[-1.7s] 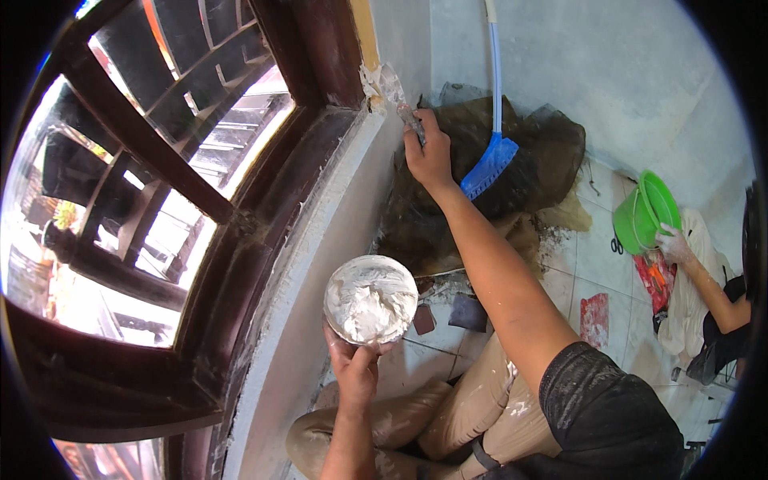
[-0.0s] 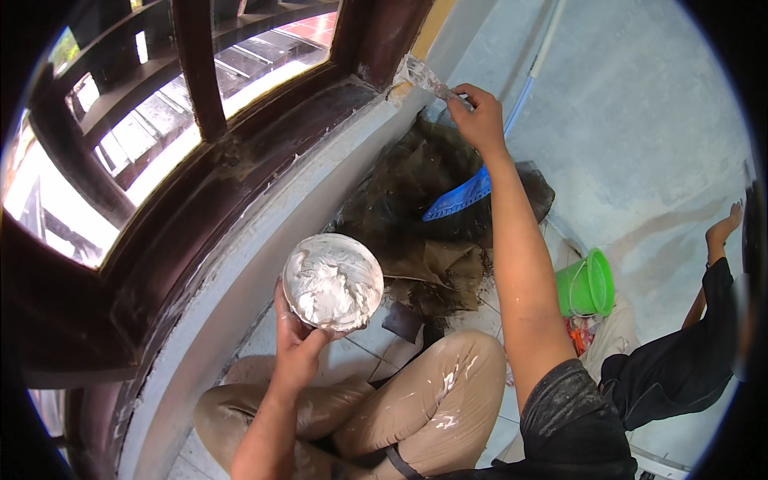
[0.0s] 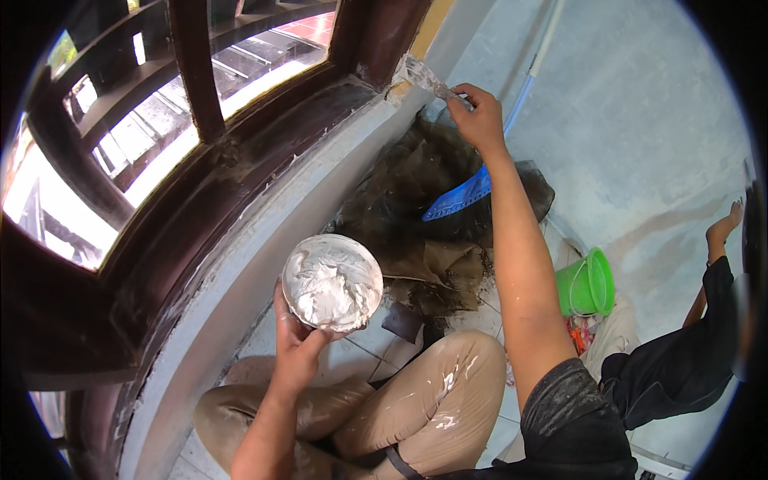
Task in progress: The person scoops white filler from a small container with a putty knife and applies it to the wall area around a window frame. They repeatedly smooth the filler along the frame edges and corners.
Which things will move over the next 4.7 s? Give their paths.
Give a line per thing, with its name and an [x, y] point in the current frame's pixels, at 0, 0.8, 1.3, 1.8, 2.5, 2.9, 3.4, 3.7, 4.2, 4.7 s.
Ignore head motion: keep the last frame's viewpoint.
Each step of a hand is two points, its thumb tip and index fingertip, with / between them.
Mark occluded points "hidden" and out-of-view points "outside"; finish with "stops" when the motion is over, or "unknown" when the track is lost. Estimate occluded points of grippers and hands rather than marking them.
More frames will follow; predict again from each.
metal putty knife: [438, 88] [437, 92] [442, 93] [427, 89] [388, 74] [406, 99] [403, 98] [397, 94] [409, 114] [432, 104]
right hand: [448, 99]/[452, 93] [446, 105]/[448, 96] [451, 107]/[452, 103] [429, 103]/[436, 107] [371, 102]/[382, 97] [402, 117]/[409, 120] [398, 115]/[405, 118] [391, 119]/[400, 112] [404, 123]/[410, 122] [439, 114]/[439, 114]

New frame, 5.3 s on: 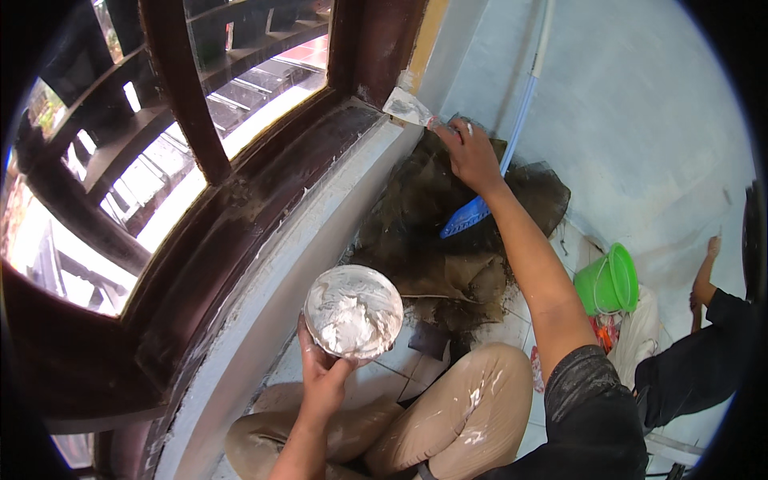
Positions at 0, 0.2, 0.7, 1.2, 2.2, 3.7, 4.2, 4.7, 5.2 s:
metal putty knife: [431, 121] [440, 115] [449, 117] [431, 127] [430, 110] [455, 334] [476, 363] [467, 342] [444, 351]
left hand: [350, 360]/[306, 306] [354, 364]/[310, 310] [356, 363]/[312, 309] [356, 358]/[315, 305] [356, 363]/[313, 305] [339, 361]/[314, 299] [326, 360]/[294, 295] [357, 380]/[280, 306] [377, 368]/[297, 315]
right hand: [452, 148]/[435, 124] [461, 138]/[441, 120] [457, 142]/[454, 120] [437, 137]/[437, 129] [433, 121]/[437, 110] [484, 358]/[468, 340] [507, 381]/[494, 367] [490, 361]/[479, 336] [482, 359]/[459, 350]

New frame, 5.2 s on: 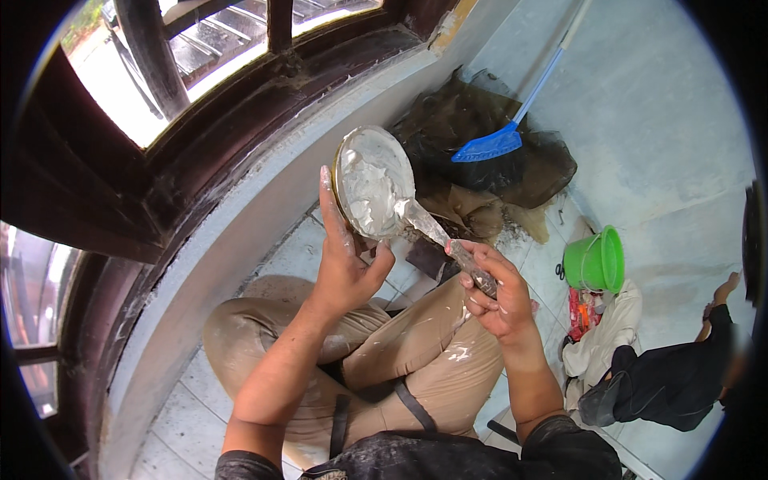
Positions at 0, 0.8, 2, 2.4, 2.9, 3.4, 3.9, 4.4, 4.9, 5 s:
metal putty knife: [446, 244] [472, 188] [450, 56] [461, 55] [459, 55] [461, 57] [457, 52] [466, 52] stops
right hand: [481, 258]/[460, 246] [495, 213]/[478, 193] [444, 80]/[453, 64] [457, 75]/[465, 61] [458, 74]/[465, 58] [456, 76]/[465, 57] [454, 74]/[463, 54] [470, 67]/[476, 55] [476, 61]/[476, 49] [477, 61]/[477, 50]

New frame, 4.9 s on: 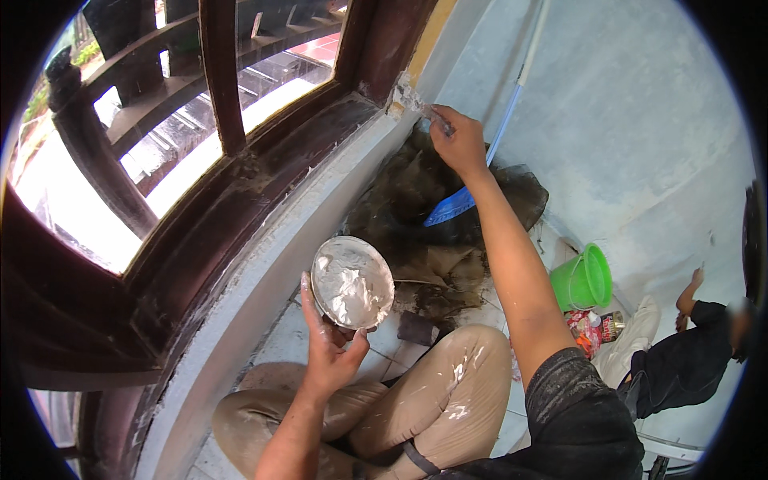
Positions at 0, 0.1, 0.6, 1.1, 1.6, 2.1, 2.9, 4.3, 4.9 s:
metal putty knife: [426, 110] [426, 109] [435, 113] [433, 116] [444, 189] [442, 301] [446, 299] [408, 105] [416, 113]
left hand: [359, 333]/[299, 278] [359, 332]/[298, 278] [358, 332]/[295, 278] [356, 331]/[292, 278] [356, 328]/[297, 275] [350, 331]/[306, 271] [341, 331]/[316, 276] [348, 324]/[322, 279] [348, 326]/[324, 281]
right hand: [434, 121]/[432, 108] [435, 121]/[433, 108] [445, 123]/[443, 109] [440, 129]/[440, 114] [474, 202]/[455, 192] [473, 301]/[457, 293] [479, 328]/[472, 308] [409, 122]/[414, 112] [418, 134]/[424, 113]

